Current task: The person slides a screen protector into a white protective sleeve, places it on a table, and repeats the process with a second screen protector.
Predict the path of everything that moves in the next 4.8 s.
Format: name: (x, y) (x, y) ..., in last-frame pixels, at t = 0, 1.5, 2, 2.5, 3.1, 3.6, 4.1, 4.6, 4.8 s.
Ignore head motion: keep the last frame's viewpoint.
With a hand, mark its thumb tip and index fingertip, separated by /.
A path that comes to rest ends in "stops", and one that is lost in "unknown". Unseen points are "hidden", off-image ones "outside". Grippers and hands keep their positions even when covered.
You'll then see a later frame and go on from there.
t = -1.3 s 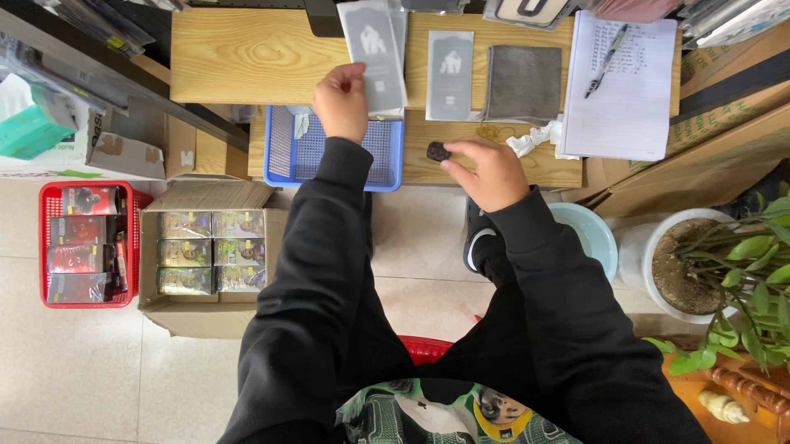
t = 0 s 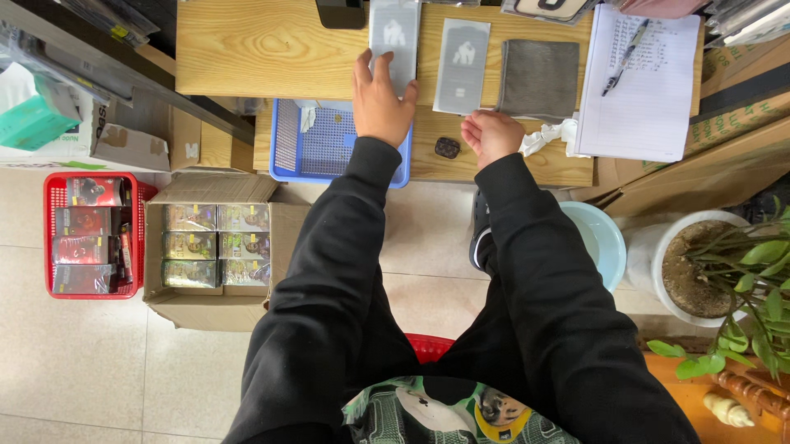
white protective sleeve: (394, 43) (439, 91) (434, 158) (454, 160) (502, 246) (541, 227) (513, 258) (509, 271) (492, 266)
black glass screen protector: hidden hidden hidden (462, 106) (519, 173) (572, 151) (549, 184) (558, 178) (520, 193)
left hand: (414, 84)/(393, 54) (437, 91)/(421, 81) (432, 141)/(432, 147) (457, 162)/(449, 163) (528, 244)/(546, 219) (511, 294)/(543, 295) (504, 252)/(546, 294) (493, 230)/(563, 284) (469, 207)/(548, 232)
right hand: (473, 112)/(476, 114) (474, 139)/(467, 136) (434, 205)/(437, 219) (446, 197)/(446, 195) (562, 181)/(502, 144) (620, 160)/(562, 124) (610, 169)/(551, 137) (645, 140)/(584, 109) (590, 147)/(530, 124)

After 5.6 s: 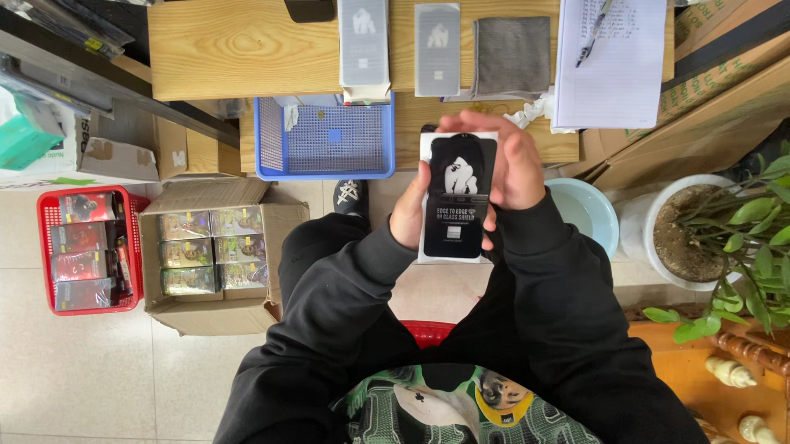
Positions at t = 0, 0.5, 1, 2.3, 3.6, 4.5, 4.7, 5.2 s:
white protective sleeve: (457, 200) (443, 196) (429, 184) (431, 179) (418, 177) (412, 173) (421, 176) (435, 179)
black glass screen protector: (458, 196) (449, 189) (437, 182) (438, 183) (427, 175) (417, 169) (428, 178) (446, 200)
left hand: (420, 158)/(498, 197) (417, 161)/(484, 186) (400, 155)/(442, 151) (408, 151)/(447, 147) (398, 144)/(448, 148) (383, 131)/(441, 130) (412, 131)/(451, 139) (429, 163)/(475, 211)
right hand: (521, 148)/(473, 104) (482, 188)/(469, 117) (448, 224)/(418, 165) (448, 209)/(429, 144) (453, 224)/(420, 173) (410, 264)/(378, 221) (426, 241)/(397, 198) (473, 205)/(448, 148)

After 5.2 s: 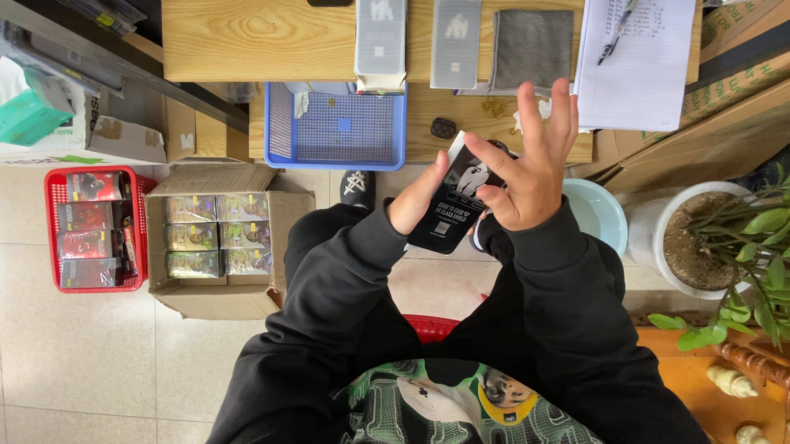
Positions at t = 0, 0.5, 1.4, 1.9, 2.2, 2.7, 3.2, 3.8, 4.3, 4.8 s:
white protective sleeve: (449, 173) (446, 164) (410, 158) (387, 141) (374, 132) (376, 135) (411, 142) (392, 141) (383, 142) (398, 144)
black glass screen protector: (459, 195) (457, 186) (436, 155) (394, 123) (379, 115) (380, 120) (416, 130) (394, 128) (398, 126) (414, 135)
left hand: (444, 155)/(488, 207) (445, 156)/(488, 160) (406, 121)/(443, 120) (354, 98)/(424, 95) (337, 96)/(402, 76) (331, 99)/(356, 64) (364, 98)/(427, 85) (334, 89)/(421, 77) (360, 97)/(375, 77) (394, 106)/(401, 72)
right hand: (488, 201)/(464, 141) (473, 197)/(465, 129) (459, 194)/(466, 120) (437, 219)/(430, 154) (444, 231)/(425, 170) (448, 236)/(429, 178) (424, 253)/(402, 203) (453, 231)/(435, 187) (438, 249)/(418, 202) (441, 251)/(413, 208)

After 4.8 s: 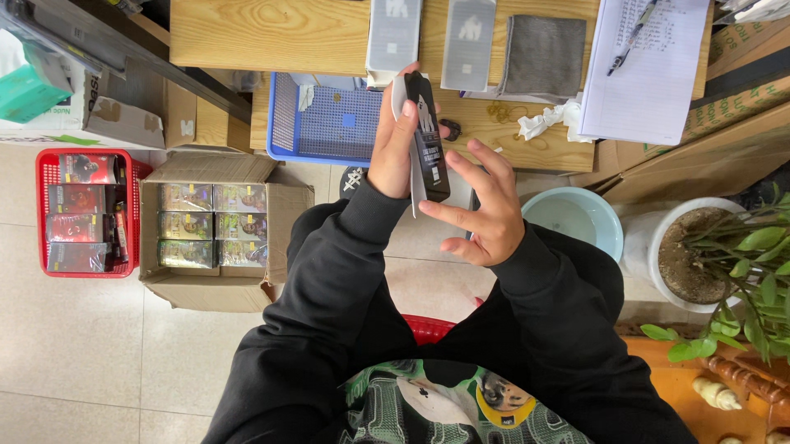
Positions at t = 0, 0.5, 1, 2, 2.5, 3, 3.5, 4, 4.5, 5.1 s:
white protective sleeve: (410, 146) (454, 188) (427, 160) (456, 187) (465, 166) (466, 166) (449, 148) (445, 149) (445, 151) (440, 147)
black glass screen protector: (427, 137) (473, 194) (442, 157) (471, 198) (479, 179) (482, 175) (514, 174) (504, 179) (503, 183) (495, 179)
left hand: (410, 107)/(417, 73) (479, 166)/(493, 129) (438, 125)/(447, 95) (485, 180)/(492, 135) (501, 199)/(475, 113) (507, 203)/(477, 115) (482, 160)/(451, 97) (472, 162)/(449, 103) (472, 165)/(451, 104) (469, 150)/(446, 104)
right hand: (450, 255)/(422, 210) (498, 205)/(475, 155) (469, 244)/(447, 180) (495, 209)/(486, 145) (509, 195)/(498, 129) (494, 187)/(482, 136) (568, 145)/(513, 110) (559, 152)/(496, 117) (560, 156)/(492, 124) (548, 137)/(490, 116)

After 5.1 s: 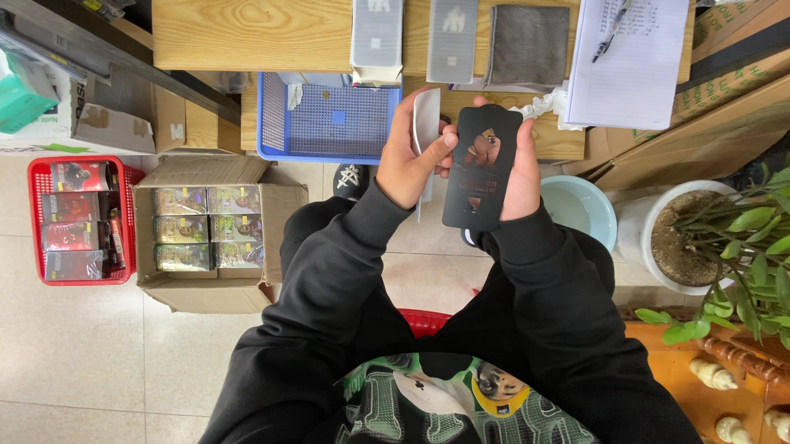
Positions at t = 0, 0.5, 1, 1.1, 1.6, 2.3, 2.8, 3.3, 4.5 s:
white protective sleeve: (426, 138) (429, 135) (427, 136) (425, 136) (420, 153) (422, 158) (438, 147) (449, 130) (451, 140)
black glass screen protector: (481, 168) (488, 163) (488, 164) (489, 164) (498, 166) (500, 176) (504, 153) (556, 117) (460, 128)
left hand: (454, 141)/(430, 95) (456, 140)/(428, 93) (457, 140)/(429, 96) (455, 137)/(429, 96) (419, 123)/(454, 132) (418, 128)/(457, 99) (430, 133)/(442, 146) (440, 139)/(443, 124) (458, 146)/(454, 143)
right hand: (532, 124)/(474, 105) (538, 130)/(494, 102) (543, 129)/(494, 100) (547, 129)/(495, 101) (556, 129)/(497, 102) (556, 142)/(493, 110) (559, 114)/(520, 91) (643, 113)/(613, 74) (455, 159)/(478, 112)

